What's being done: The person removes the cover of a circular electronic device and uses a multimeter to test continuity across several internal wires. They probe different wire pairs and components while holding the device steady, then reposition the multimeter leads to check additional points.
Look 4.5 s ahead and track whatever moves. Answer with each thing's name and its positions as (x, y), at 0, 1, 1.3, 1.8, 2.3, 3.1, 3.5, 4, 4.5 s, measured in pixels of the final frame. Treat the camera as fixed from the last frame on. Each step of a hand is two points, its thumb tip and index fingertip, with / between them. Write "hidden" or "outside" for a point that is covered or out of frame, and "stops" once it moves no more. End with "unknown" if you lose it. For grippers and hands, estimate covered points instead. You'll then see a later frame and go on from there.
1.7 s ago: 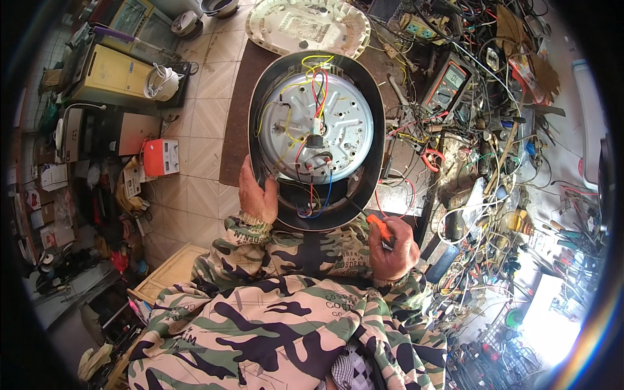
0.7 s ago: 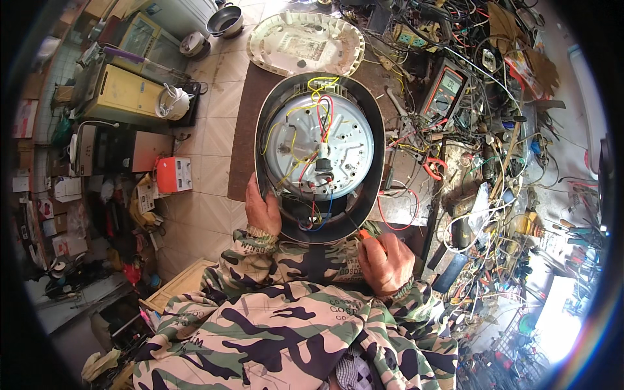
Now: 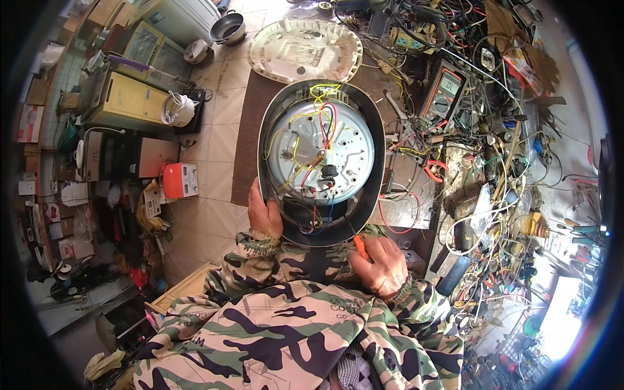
orange-handled screwdriver: (359, 243) (365, 247) (363, 245) (358, 243) (361, 242) (362, 248) (360, 250) (358, 252) (366, 259)
black power socket with wires: (329, 171) (329, 171) (329, 171) (329, 171) (272, 139) (296, 156) stops
left hand: (270, 198)/(258, 175) (276, 199)/(263, 177) (276, 201)/(262, 177) (309, 185)/(281, 145) (283, 144)/(274, 122) (299, 212)/(295, 205) (302, 212)/(297, 210) (299, 217)/(293, 206) (304, 242)/(296, 219)
right hand: (361, 262)/(356, 254) (363, 256)/(376, 255) (362, 252)/(372, 250) (352, 253)/(364, 247) (351, 252)/(368, 247) (352, 261)/(365, 244) (351, 262)/(360, 240) (347, 261)/(358, 241) (361, 262)/(369, 251)

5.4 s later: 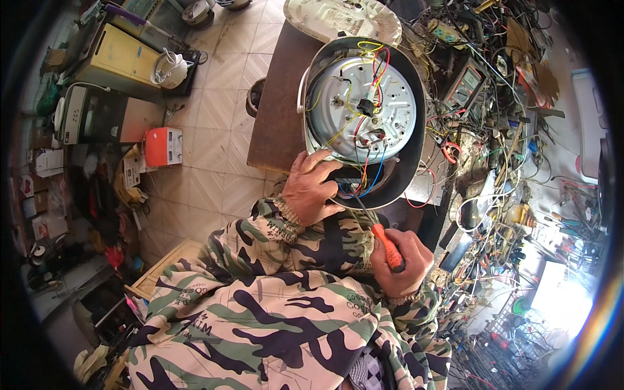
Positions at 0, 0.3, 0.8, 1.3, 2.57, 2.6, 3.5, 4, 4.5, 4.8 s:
opened oval rice cooker body: (365, 122) (365, 122) (365, 122) (365, 122) (365, 123) (366, 123) (352, 121) stops
orange-handled screwdriver: (381, 235) (382, 225) (377, 225) (377, 227) (491, 214) (484, 211) (436, 156) stops
left hand: (335, 208)/(327, 196) (337, 209)/(327, 197) (338, 211)/(326, 198) (338, 210)/(326, 198) (346, 216)/(347, 199) (347, 217)/(349, 201) (333, 201)/(338, 190) stops
right hand: (379, 242)/(388, 232) (378, 231)/(388, 219) (372, 231)/(381, 221) (373, 233)/(382, 224) (499, 222)/(489, 216) (495, 218)/(486, 211) (405, 181)/(406, 169) (391, 186)/(397, 171) stops

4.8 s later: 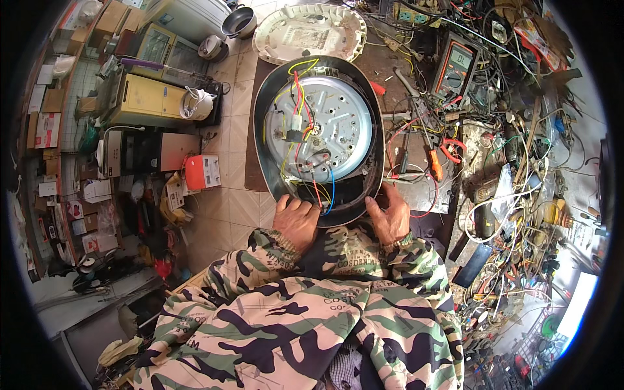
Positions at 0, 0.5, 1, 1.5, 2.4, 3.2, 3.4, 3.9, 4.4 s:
orange-handled screwdriver: (433, 159) (433, 159) (433, 159) (433, 159) (433, 159) (433, 159) (433, 159) (433, 158) (438, 172)
black power socket with wires: (294, 136) (294, 136) (294, 136) (294, 136) (294, 136) (277, 132) (266, 131) (290, 134) (290, 134)
left hand: (312, 219)/(317, 207) (313, 219)/(319, 207) (314, 218)/(318, 209) (315, 224)/(319, 207) (275, 185)/(270, 170) (284, 141)/(272, 117) (268, 141)/(255, 121) (295, 186)/(290, 168) (311, 184)/(308, 169)
right hand: (369, 200)/(377, 183) (371, 200)/(377, 183) (372, 201)/(377, 184) (375, 194)/(379, 181) (397, 199)/(400, 193) (403, 199)/(405, 195) (418, 187)/(420, 186) (422, 172)/(435, 174) (437, 184)/(444, 184)

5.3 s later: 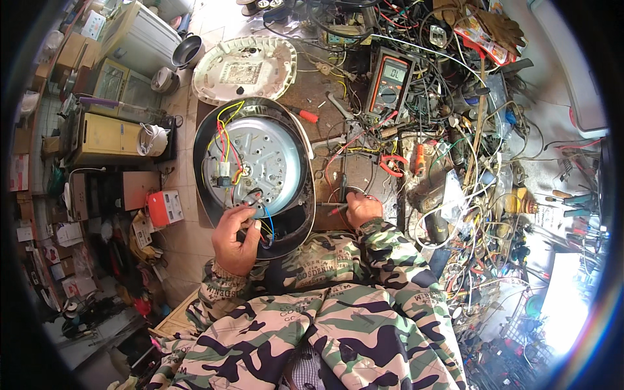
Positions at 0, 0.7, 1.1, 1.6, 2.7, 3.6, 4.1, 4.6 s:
multimeter probe with red lead: (341, 208) (290, 227) (235, 257) (254, 287) (178, 199) (249, 260) (265, 247) (273, 240)
multimeter probe with black lead: (334, 204) (297, 248) (265, 272) (260, 287) (292, 285) (255, 262) (269, 249) (278, 245)
black power socket with wires: (223, 180) (223, 180) (223, 180) (223, 180) (223, 180) (223, 180) (238, 179) (235, 179)
left hand: (255, 224)/(252, 211) (300, 273)/(283, 221) (250, 270)/(261, 249) (257, 290)/(262, 282) (198, 197)/(211, 188) (238, 250)/(245, 237) (233, 189)/(243, 163) (233, 183)/(238, 161)
right hand: (350, 208)/(352, 201) (318, 255)/(299, 232) (265, 264)/(265, 254) (264, 286)/(260, 270) (286, 277)/(289, 272) (239, 251)/(248, 247) (262, 236)/(263, 224) (271, 230)/(272, 215)

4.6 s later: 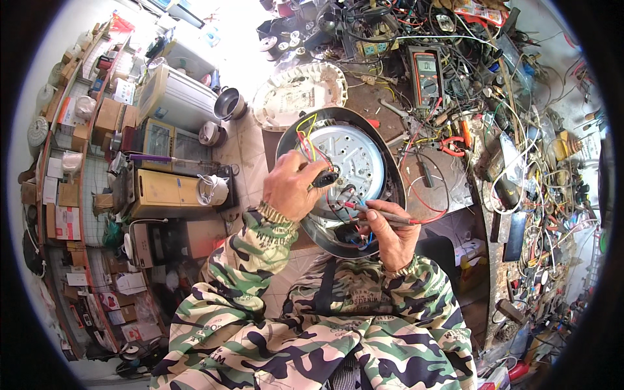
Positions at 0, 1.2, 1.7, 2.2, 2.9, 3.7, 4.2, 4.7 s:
multimeter probe with red lead: (380, 214) (368, 200) (372, 192) (374, 185) (375, 191) (377, 189) (379, 189) (383, 189)
multimeter probe with black lead: (382, 223) (374, 212) (376, 200) (375, 194) (373, 199) (376, 198) stops
black power socket with wires: (326, 178) (326, 181) (331, 182) (335, 183) (338, 182) (340, 183) stops
left hand: (322, 187)/(325, 163) (330, 192)/(331, 168) (338, 191)/(340, 172) (340, 191)/(341, 176) (343, 190)/(342, 176) (341, 190)/(342, 179) stops
right hand: (371, 214)/(368, 204) (353, 198)/(353, 189) (363, 190)/(359, 180) (361, 184)/(357, 177) (365, 190)/(360, 179) (366, 187)/(360, 180) (367, 188)/(362, 180) (371, 187)/(364, 181)

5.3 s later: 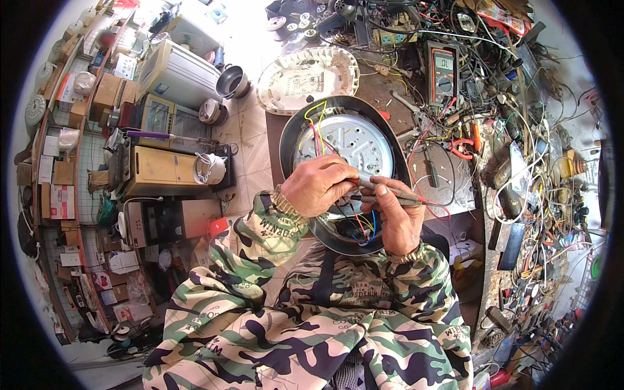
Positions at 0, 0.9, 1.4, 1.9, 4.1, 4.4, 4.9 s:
multimeter probe with red lead: (392, 190) (386, 171) (384, 165) (386, 166) (382, 193) (359, 188) (447, 220)
multimeter probe with black lead: (389, 200) (367, 261) (367, 257) (367, 254) (412, 247) (449, 224) (449, 215)
black power socket with wires: (351, 180) hidden hidden hidden hidden hidden (327, 175)
left hand: (350, 186)/(355, 175) (357, 174)/(357, 163) (360, 171)/(358, 161) (360, 170)/(361, 161) (359, 194)/(359, 186) (334, 193)/(332, 181) (309, 209)/(303, 191)
right hand: (382, 188)/(373, 178) (365, 258)/(364, 248) (366, 254)/(365, 244) (366, 249)/(365, 240) (411, 238)/(405, 234) (448, 211)/(445, 206) (434, 211)/(431, 220)

